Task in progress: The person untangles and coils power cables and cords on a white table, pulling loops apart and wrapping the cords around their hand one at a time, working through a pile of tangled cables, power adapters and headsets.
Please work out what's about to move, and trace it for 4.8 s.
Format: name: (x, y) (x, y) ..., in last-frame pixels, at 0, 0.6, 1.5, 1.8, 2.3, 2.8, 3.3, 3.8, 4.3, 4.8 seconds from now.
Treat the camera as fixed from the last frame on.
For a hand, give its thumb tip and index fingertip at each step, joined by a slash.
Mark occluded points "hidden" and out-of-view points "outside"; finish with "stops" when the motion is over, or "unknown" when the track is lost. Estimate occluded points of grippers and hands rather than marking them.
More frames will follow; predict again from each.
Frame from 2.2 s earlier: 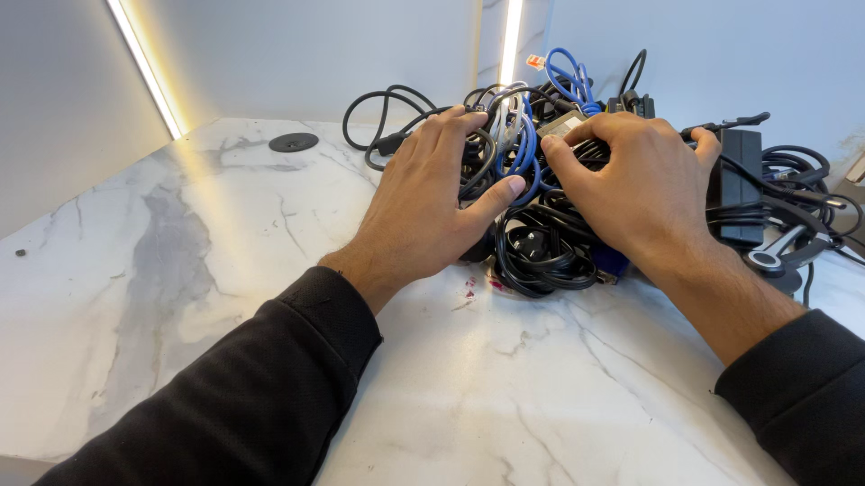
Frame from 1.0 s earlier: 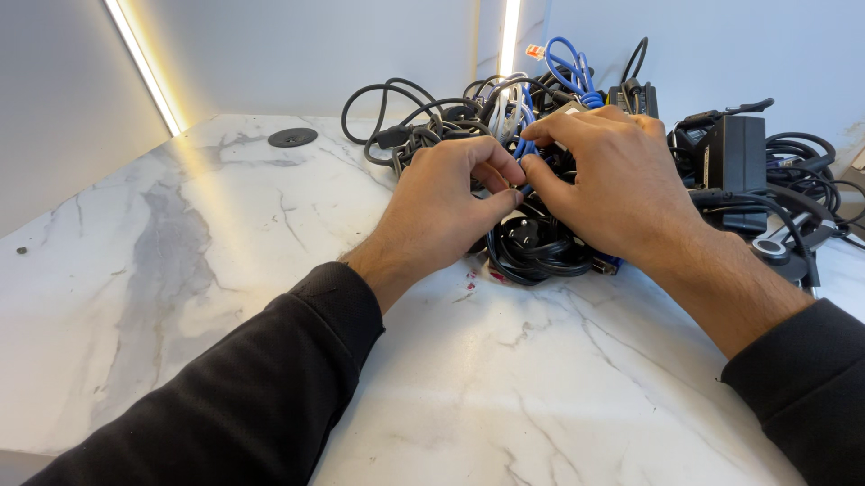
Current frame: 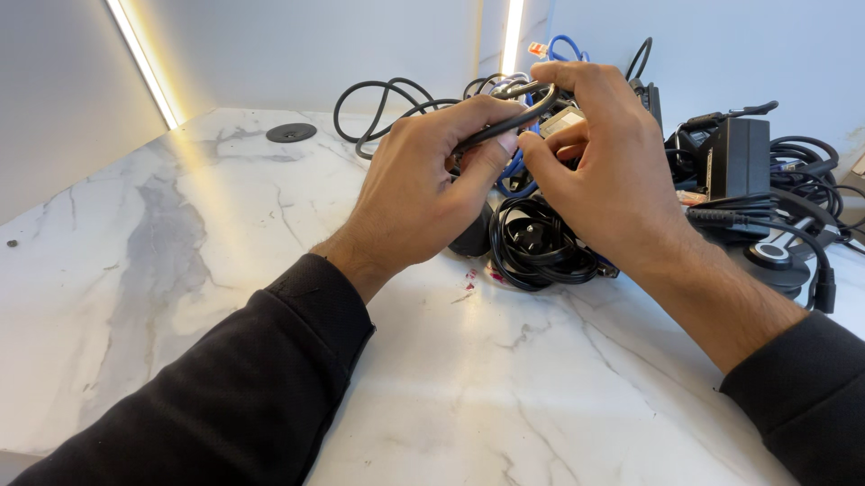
long black power cord with three-pin plug: (493, 128) (563, 118) (532, 117) (530, 184) (530, 160) (494, 90) (447, 105) (466, 157) (480, 150) (452, 70)
left hand: (508, 143)/(525, 113) (532, 138)/(457, 197) (532, 171)/(510, 179) (482, 147)/(492, 49) (450, 122)/(428, 100) (462, 108)/(439, 134) (331, 36)/(350, 94) (389, 89)/(421, 111) (475, 171)/(461, 138) (446, 91)/(435, 97)
right hand: (525, 139)/(537, 69) (607, 43)/(579, 93) (527, 140)/(557, 33) (513, 117)/(505, 68) (487, 132)/(473, 111) (520, 104)/(479, 109) (448, 176)/(425, 154) (558, 41)/(537, 28) (583, 41)/(561, 36) (428, 166)/(428, 100)

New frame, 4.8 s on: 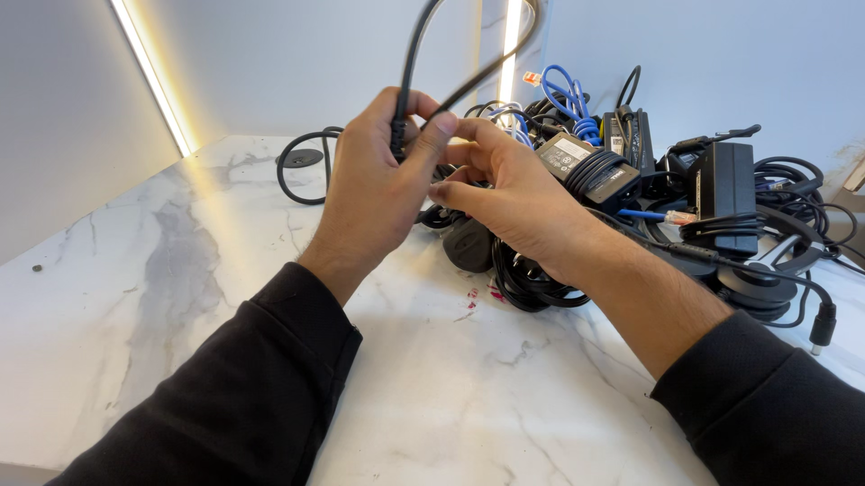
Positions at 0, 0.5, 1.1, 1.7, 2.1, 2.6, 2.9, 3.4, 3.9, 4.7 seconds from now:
long black power cord with three-pin plug: (453, 101) (495, 173) (442, 140) (457, 136) (466, 149) (435, 151) (416, 112) (383, 105) (478, 188) (486, 133)
left hand: (448, 120)/(438, 124) (473, 139)/(466, 158) (428, 175)/(425, 181) (469, 147)/(441, 161) (469, 163)/(447, 160) (428, 173)/(404, 175) (403, 136)/(394, 165) (396, 96)/(409, 123) (488, 143)/(481, 136) (466, 165)/(462, 137)
right hand: (431, 190)/(432, 127) (442, 177)/(427, 146) (538, 109)/(502, 116) (500, 108)/(454, 139) (532, 107)/(483, 121) (564, 84)/(515, 96) (579, 62)/(505, 94) (418, 241)/(427, 160) (427, 217)/(432, 154) (523, 110)/(479, 130)

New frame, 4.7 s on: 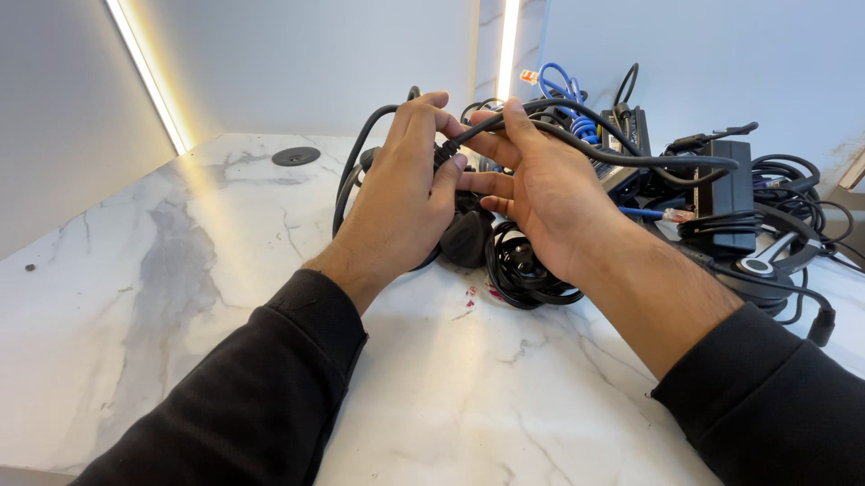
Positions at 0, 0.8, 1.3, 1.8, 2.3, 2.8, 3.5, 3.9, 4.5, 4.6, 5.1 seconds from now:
long black power cord with three-pin plug: (480, 130) (424, 129) (403, 149) (370, 113) (319, 106) (270, 115) (217, 125) (289, 165) (349, 157) (354, 170) (369, 170)
twisted bundled black power cord: (424, 208) (424, 208) (424, 208) (424, 208) (398, 218) (387, 230) (386, 242) (386, 255) (407, 266) stops
left hand: (460, 161)/(456, 133) (310, 90)/(309, 95) (360, 135)/(325, 166) (290, 144)/(286, 132) (230, 86)/(231, 89) (204, 145)/(211, 136) (170, 184)/(187, 171) (245, 142)/(217, 152) (368, 182)/(348, 156) (380, 199)/(370, 175) (387, 214)/(379, 168)
right hand: (518, 106)/(473, 126) (562, 111)/(492, 136) (541, 110)/(493, 130) (430, 259)/(425, 211) (444, 236)/(431, 206) (404, 271)/(396, 224) (412, 301)/(439, 261) (415, 308)/(447, 283) (439, 236)/(444, 200) (435, 235)/(439, 173) (427, 234)/(455, 156)

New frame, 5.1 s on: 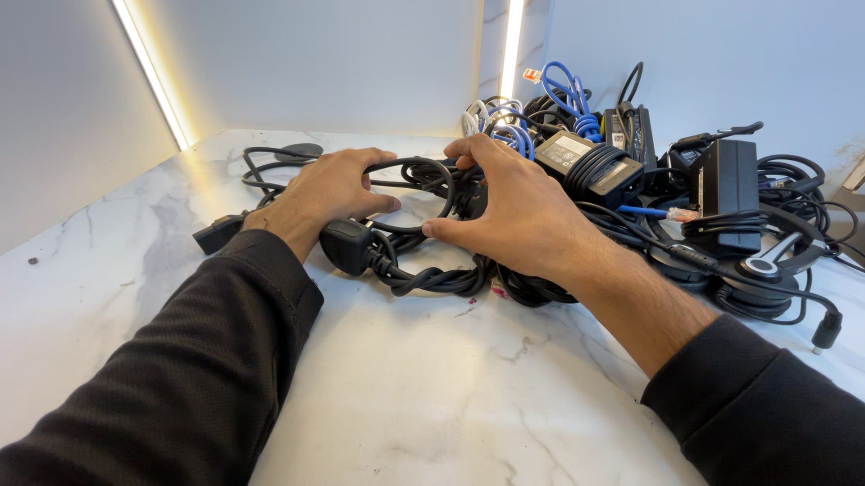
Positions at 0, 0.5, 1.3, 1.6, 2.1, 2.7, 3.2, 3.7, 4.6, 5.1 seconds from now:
long black power cord with three-pin plug: (372, 167) (365, 173) (363, 135) (306, 148) (276, 171) (298, 187) (345, 180) (356, 187) (356, 193) (352, 194)
twisted bundled black power cord: (416, 266) (417, 265) (411, 269) (411, 269) (414, 213) (532, 150) (615, 150) stops
left hand: (389, 211)/(382, 165) (414, 195)/(391, 199) (372, 102)/(365, 123) (313, 59)/(314, 96) (226, 41)/(260, 92) (307, 68)/(314, 109) (400, 147)/(382, 131) (368, 137)/(358, 112) (273, 119)/(264, 100) (316, 140)/(313, 171)
right hand: (430, 232)/(460, 154) (428, 225)/(451, 160) (417, 204)/(459, 113) (377, 263)/(409, 181) (417, 158)/(407, 139) (557, 137)/(576, 87) (355, 249)/(381, 128) (432, 146)/(456, 105) (483, 110)/(502, 90) (527, 106)/(546, 94)

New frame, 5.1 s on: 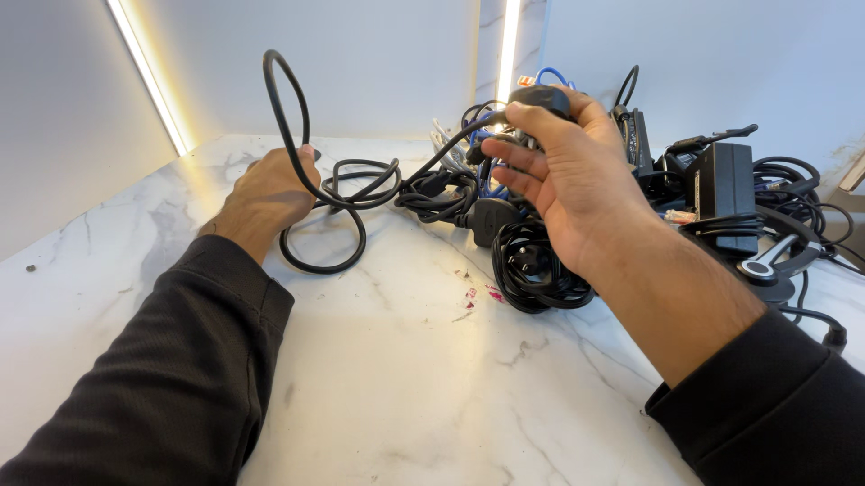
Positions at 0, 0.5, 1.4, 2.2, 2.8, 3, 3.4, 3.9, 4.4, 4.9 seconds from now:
long black power cord with three-pin plug: (345, 200) (377, 190) (384, 194) (403, 221) (408, 226) (406, 225) (406, 228) (387, 214) (394, 216) (400, 208)
left hand: (309, 146)/(307, 177) (342, 125)/(347, 142) (373, 144)/(362, 170) (452, 155)/(422, 173) (430, 177)/(374, 229) (435, 175)/(362, 221) (409, 113)/(354, 185) (322, 38)/(373, 36) (299, 80)/(331, 80) (405, 163)/(441, 112)
right hand: (515, 109)/(534, 96) (452, 179)/(453, 133) (507, 103)/(518, 67) (463, 158)/(453, 122) (443, 189)/(451, 166) (446, 179)/(451, 172) (459, 135)/(466, 128) (454, 165)/(473, 176) (459, 171)/(462, 169) (459, 182)/(461, 181)

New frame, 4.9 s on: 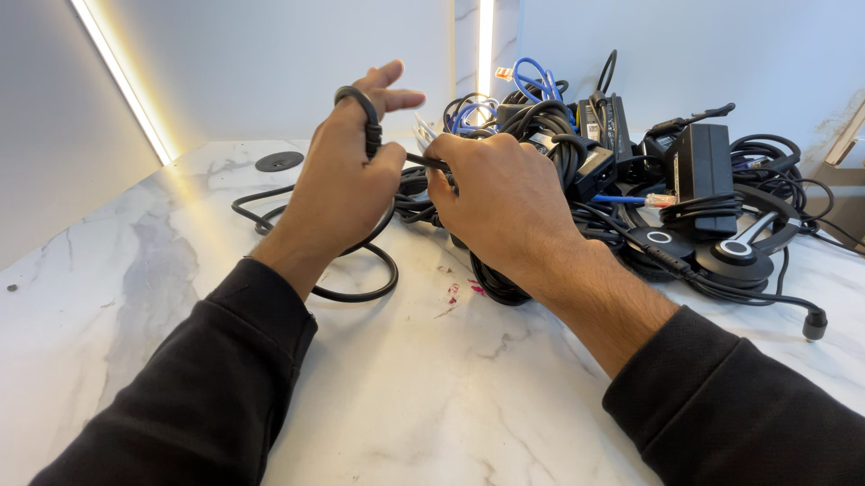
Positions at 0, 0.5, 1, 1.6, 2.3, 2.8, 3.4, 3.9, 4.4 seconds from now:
long black power cord with three-pin plug: (378, 203) (411, 142) (393, 148) (398, 150) (390, 149) (383, 157) (396, 182) (415, 170) (421, 181)
left hand: (380, 156)/(414, 103) (402, 158)/(424, 128) (399, 126)/(386, 138) (411, 144)/(423, 130) (381, 138)/(407, 116) (393, 150)/(399, 142) (435, 145)/(390, 188) (426, 123)/(354, 199) (354, 82)/(322, 146)
right hand: (436, 173)/(438, 173) (442, 147)/(442, 140) (431, 146)/(434, 135) (448, 140)/(444, 133) (420, 137)/(433, 142) (407, 148)/(422, 158) (446, 100)/(459, 136) (464, 88)/(449, 145) (425, 112)/(425, 158)

